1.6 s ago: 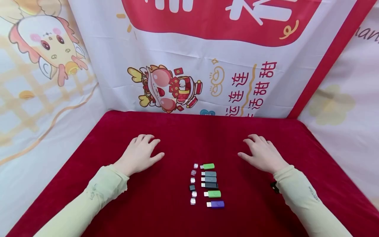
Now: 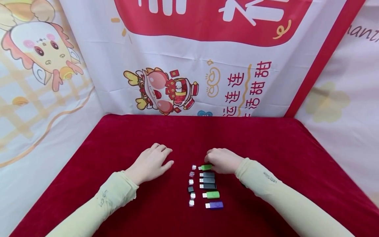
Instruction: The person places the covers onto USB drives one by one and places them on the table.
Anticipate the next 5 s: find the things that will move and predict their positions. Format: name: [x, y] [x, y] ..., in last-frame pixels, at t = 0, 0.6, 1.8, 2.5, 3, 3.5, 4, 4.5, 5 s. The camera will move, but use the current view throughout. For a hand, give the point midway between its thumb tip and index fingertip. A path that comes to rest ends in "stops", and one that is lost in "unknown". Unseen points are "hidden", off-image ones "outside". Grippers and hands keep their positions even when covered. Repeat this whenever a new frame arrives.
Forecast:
green USB drive: [205, 167] [204, 167] [214, 150] stops
clear USB cap: [194, 167] [194, 167] [194, 167] hidden hidden hidden hidden [193, 152] [194, 151]
left hand: [169, 156] [171, 156] [183, 162] [193, 165] [192, 168] [193, 169] [192, 167] [190, 158] [191, 155]
right hand: [205, 167] [204, 168] [211, 153] [213, 152] [212, 154] stops

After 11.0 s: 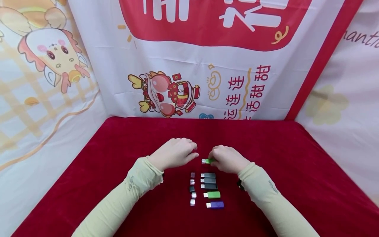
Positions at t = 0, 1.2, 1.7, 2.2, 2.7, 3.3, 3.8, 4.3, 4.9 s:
left hand: [192, 156] [188, 158] [188, 159] stops
right hand: [207, 163] [207, 167] [206, 174] [206, 174] [206, 174] [206, 175] [206, 175] stops

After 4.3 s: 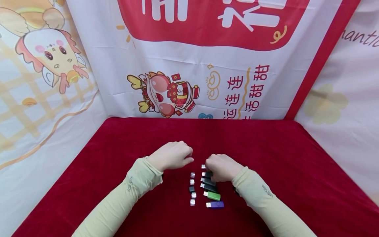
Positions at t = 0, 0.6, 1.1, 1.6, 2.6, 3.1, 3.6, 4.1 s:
gray USB drive: [208, 174] [209, 170] [214, 163] [214, 162] [214, 160] stops
clear USB cap: [192, 175] [192, 175] [192, 175] [192, 175] [193, 174] [194, 173] [194, 166] [197, 155]
left hand: [187, 161] [187, 162] [188, 167] [188, 174] [189, 175] [190, 176] [189, 169] [194, 158]
right hand: [208, 176] [209, 175] [212, 167] [211, 167] [212, 165] stops

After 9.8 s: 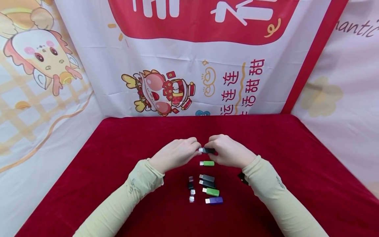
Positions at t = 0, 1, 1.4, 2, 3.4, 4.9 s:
gray USB drive: [207, 150] [207, 151] [206, 151] [207, 153] [209, 160] [206, 167]
clear USB cap: [201, 149] [201, 151] [201, 151] [201, 153] [203, 160] [201, 167]
left hand: [195, 152] [195, 153] [195, 154] [195, 156] [188, 161] [190, 159]
right hand: [203, 156] [202, 157] [202, 157] [202, 158] [206, 164] [204, 169]

